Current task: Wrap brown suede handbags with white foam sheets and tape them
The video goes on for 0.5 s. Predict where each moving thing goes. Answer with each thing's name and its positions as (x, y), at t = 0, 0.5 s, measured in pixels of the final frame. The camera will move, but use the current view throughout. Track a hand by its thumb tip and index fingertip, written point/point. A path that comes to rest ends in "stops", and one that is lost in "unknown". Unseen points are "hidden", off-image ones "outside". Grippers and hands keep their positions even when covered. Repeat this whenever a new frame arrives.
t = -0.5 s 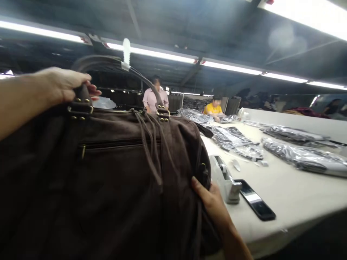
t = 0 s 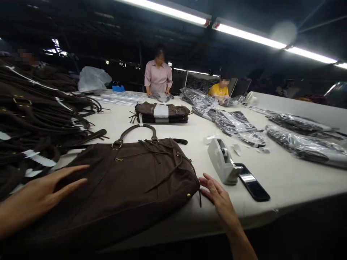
right hand: (208, 181)/(203, 174) (183, 178)/(188, 165)

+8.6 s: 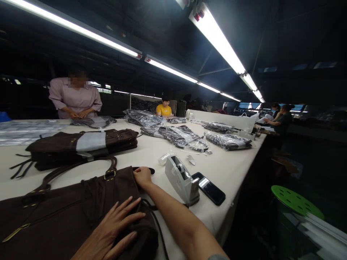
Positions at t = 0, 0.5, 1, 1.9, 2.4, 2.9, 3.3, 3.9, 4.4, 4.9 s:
brown suede handbag with zipper and tassels: (65, 222) (65, 226) (71, 250) (78, 230) (59, 233) (32, 258) outside outside outside outside
left hand: (133, 236)/(145, 216) (129, 232)/(137, 202) (125, 215)/(129, 196) (132, 205)/(130, 206) unknown
right hand: (131, 173)/(131, 173) (137, 186)/(134, 193) outside/(159, 226) (154, 228)/(149, 217) (120, 204)/(117, 207) unknown

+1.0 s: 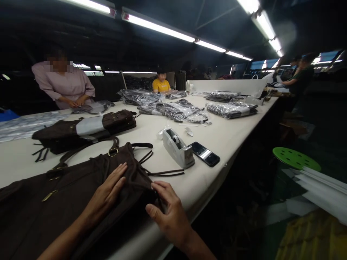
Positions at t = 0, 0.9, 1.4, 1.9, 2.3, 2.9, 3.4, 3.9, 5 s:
brown suede handbag with zipper and tassels: (76, 206) (80, 193) (71, 196) (51, 212) (32, 227) (24, 227) (49, 227) (44, 223) hidden
left hand: (123, 181)/(127, 168) (128, 174)/(128, 175) unknown
right hand: (147, 209)/(150, 186) (149, 188)/(144, 181) (120, 174)/(118, 176) unknown

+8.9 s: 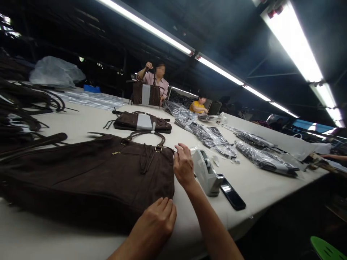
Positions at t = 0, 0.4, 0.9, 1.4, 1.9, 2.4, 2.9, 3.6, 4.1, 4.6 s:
brown suede handbag with zipper and tassels: (108, 177) (115, 181) (118, 185) (110, 199) (86, 203) (101, 207) (98, 206) (99, 212) (102, 210) (82, 216)
left hand: (169, 214)/(175, 207) (156, 202)/(156, 193) (47, 166)/(41, 172) outside/(11, 226) outside/(7, 237) unknown
right hand: (177, 155)/(175, 148) (161, 165)/(170, 157) (164, 167)/(171, 158) (145, 164)/(138, 158) (86, 167)/(84, 174) (95, 165)/(90, 171) (89, 164)/(87, 169) (85, 167)/(81, 165) (84, 167)/(84, 167) (31, 171)/(52, 173)

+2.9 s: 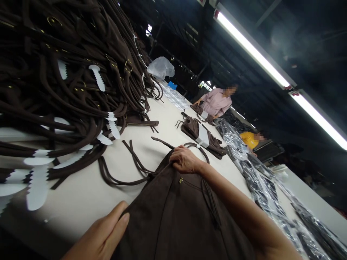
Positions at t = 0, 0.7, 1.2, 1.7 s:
brown suede handbag with zipper and tassels: (179, 217) (178, 223) (177, 221) (178, 226)
left hand: (126, 215)/(128, 203) (130, 216)/(137, 202) (131, 213)/(137, 200) (134, 216)/(137, 200)
right hand: (175, 165)/(172, 167) (170, 164)/(167, 159) (169, 162)/(166, 160) (156, 155)/(158, 160)

